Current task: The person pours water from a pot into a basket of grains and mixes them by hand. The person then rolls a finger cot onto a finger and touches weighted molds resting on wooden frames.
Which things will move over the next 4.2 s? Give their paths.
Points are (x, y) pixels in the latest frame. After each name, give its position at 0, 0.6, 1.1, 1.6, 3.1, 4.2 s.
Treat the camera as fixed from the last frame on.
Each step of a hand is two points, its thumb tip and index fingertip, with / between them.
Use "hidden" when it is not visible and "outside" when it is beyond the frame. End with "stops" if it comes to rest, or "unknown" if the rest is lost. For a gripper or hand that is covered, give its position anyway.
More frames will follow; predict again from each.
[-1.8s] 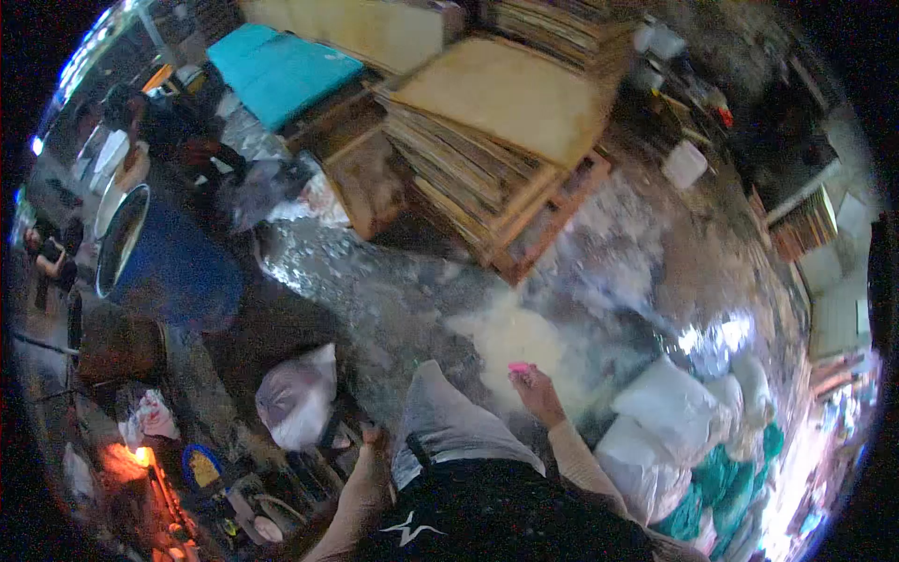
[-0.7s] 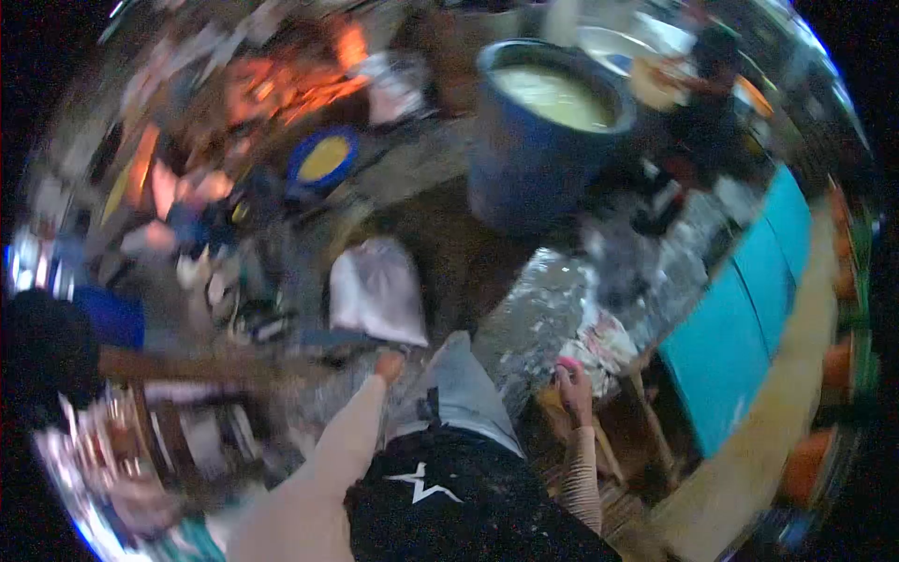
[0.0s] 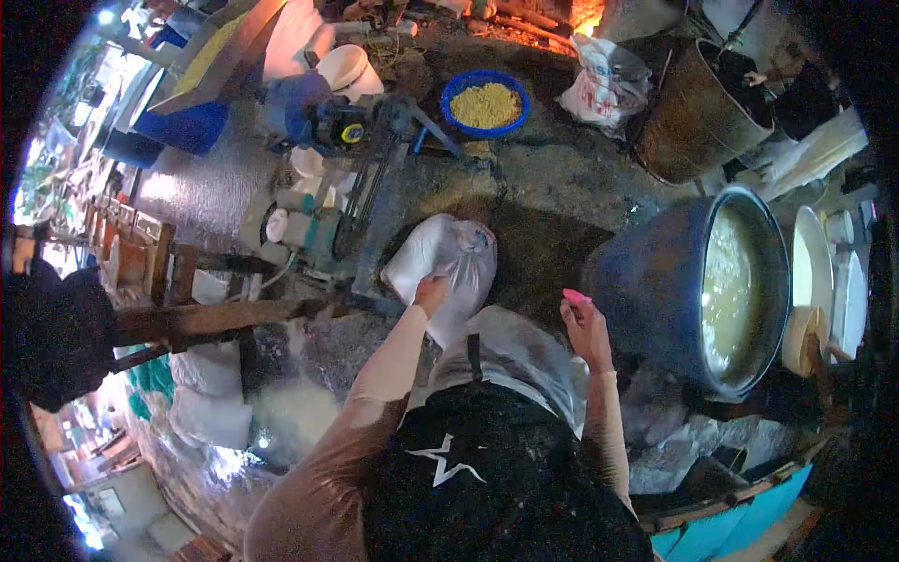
black pot with a crossbar handle: hidden (733, 84) (733, 84) (733, 84) (714, 86) (733, 77)
left hand: (445, 276)/(447, 278) (483, 219)/(484, 223) (523, 90)/(526, 96) (546, 20)/(545, 26) (619, 69)/(617, 73) (659, 43)/(653, 43)
right hand: (564, 304)/(567, 294) (607, 139)/(608, 133) (639, 82)/(638, 85) (722, 58)/(720, 58) (717, 89)/(716, 93) (737, 84)/(736, 82)

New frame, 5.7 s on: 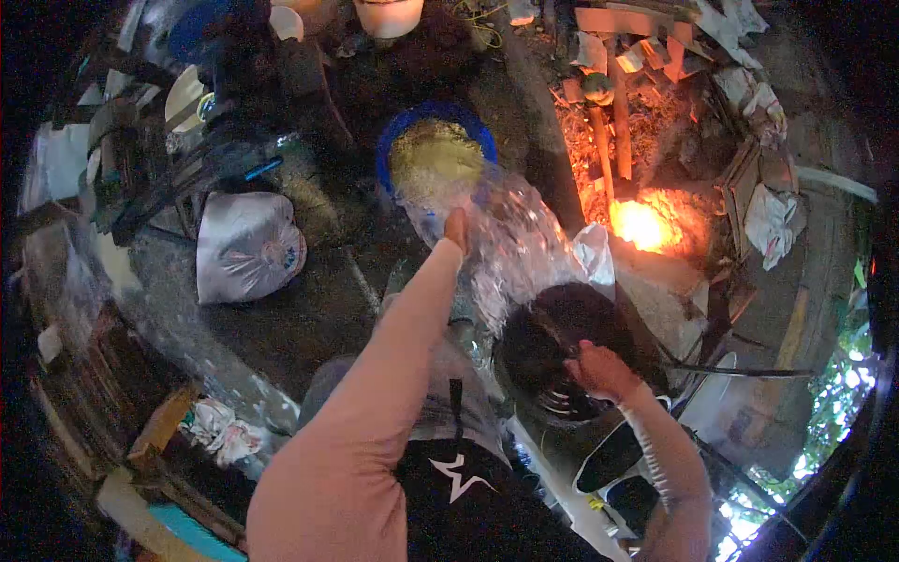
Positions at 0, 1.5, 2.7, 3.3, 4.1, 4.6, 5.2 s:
black pot with a crossbar handle: (562, 350) (648, 450) (609, 413) (638, 454) (573, 365) (615, 360) (721, 316)
left hand: (462, 204)/(474, 211) (418, 186)/(436, 196) (507, 353)/(508, 342) (611, 376)/(610, 366) (531, 243)/(545, 246) (457, 173)/(473, 175) (443, 170)/(450, 174)
right hand: (569, 361)/(583, 353) (634, 462)/(641, 457) (605, 415)/(608, 413) (639, 461)/(645, 456) (579, 386)/(590, 369) (626, 373)/(639, 355) (730, 314)/(737, 296)

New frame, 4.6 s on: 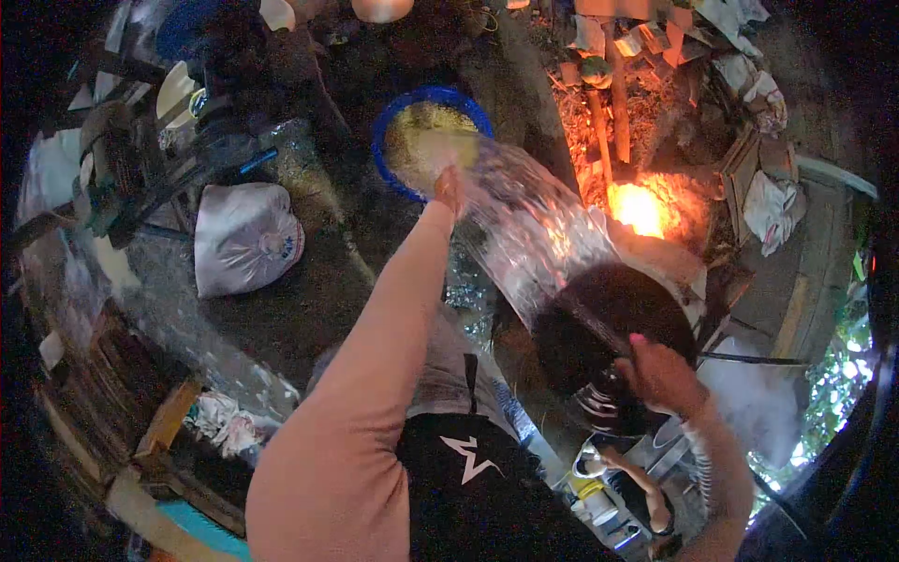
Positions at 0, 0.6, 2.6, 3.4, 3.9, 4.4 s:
black pot with a crossbar handle: (612, 348) (699, 305) (659, 430) hidden hidden hidden
left hand: (454, 160)/(470, 160) (440, 156)/(447, 160) (358, 276)/(358, 274) (374, 130)/(356, 128) (379, 141)/(368, 138) (383, 135)/(374, 135)
right hand: (623, 361)/(636, 344) (726, 309)/(734, 291) (647, 402)/(655, 411) (499, 102)/(499, 93) (479, 120)/(488, 108) (484, 123)/(491, 112)

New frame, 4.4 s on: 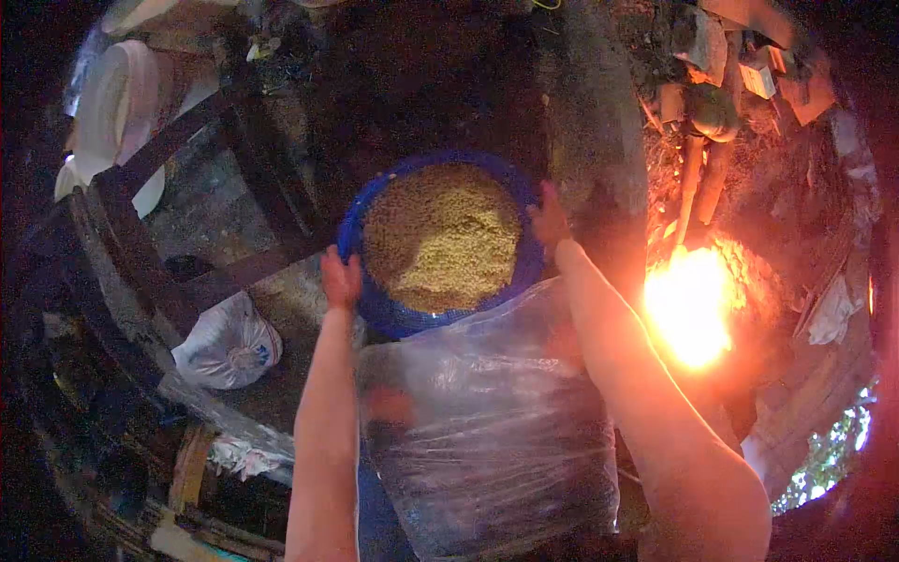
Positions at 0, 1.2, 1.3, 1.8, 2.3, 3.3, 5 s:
blue basket of yellow grains: (441, 242) (427, 143) (428, 143) (434, 155) stops
left hand: (351, 251)/(338, 246) (311, 118)/(297, 114) (310, 118)/(292, 110) (348, 247)/(318, 231) (268, 431)/(269, 412) (314, 560)/(318, 548) (177, 534)/(171, 526)
right hand: (531, 204)/(547, 179) (536, 131)/(567, 112) (537, 133)/(570, 116) (584, 281)/(590, 260) (530, 480)/(537, 468) (553, 434)/(555, 428) (208, 421)/(211, 412)

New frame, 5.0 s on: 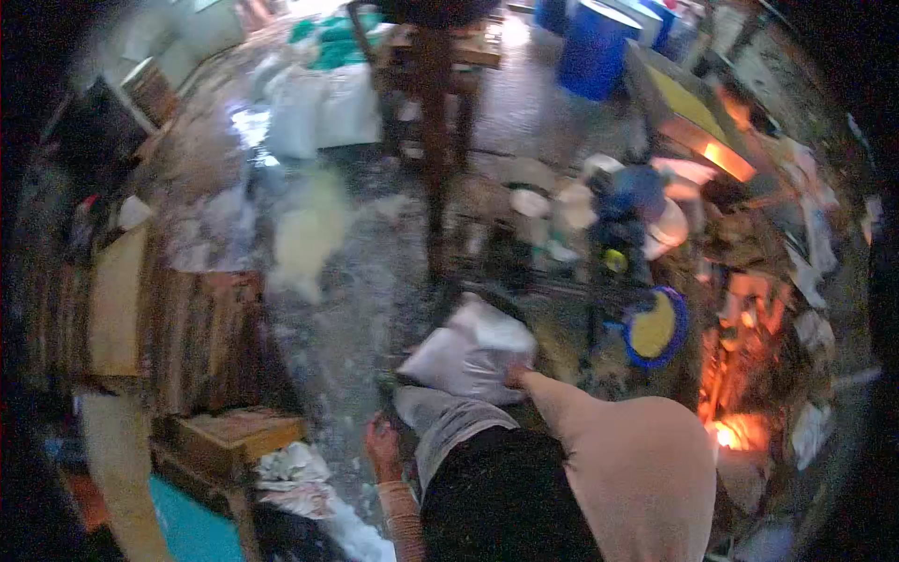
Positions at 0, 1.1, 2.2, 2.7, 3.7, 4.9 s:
left hand: (390, 421)/(379, 411) (268, 162)/(273, 167) (448, 92)/(452, 97) (527, 73)/(529, 77) (606, 96)/(605, 100) (570, 18)/(566, 20)
right hand: (495, 379)/(498, 377) (385, 220)/(393, 222) (449, 152)/(454, 159) (519, 155)/(519, 161) (569, 166)/(567, 172) (605, 59)/(604, 62)

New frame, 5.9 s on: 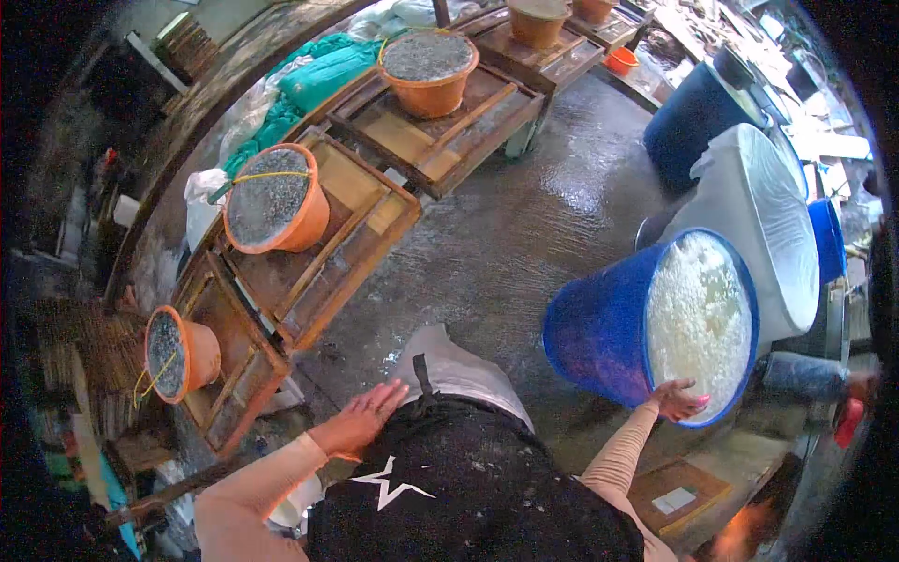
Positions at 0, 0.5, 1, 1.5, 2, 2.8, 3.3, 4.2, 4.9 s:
left hand: (376, 429)/(402, 387) (378, 380)/(398, 339) (376, 396)/(406, 322) (365, 397)/(404, 319) (360, 385)/(404, 319) (752, 397)/(816, 310) (572, 225)/(590, 197) (521, 317)/(519, 300) (520, 315)/(517, 297)
right hand: (695, 376)/(708, 393) (693, 372)/(704, 392) (688, 370)/(700, 386) (686, 363)/(699, 378) (685, 360)/(700, 373) (691, 381)/(705, 397) (693, 376)/(703, 391) stops

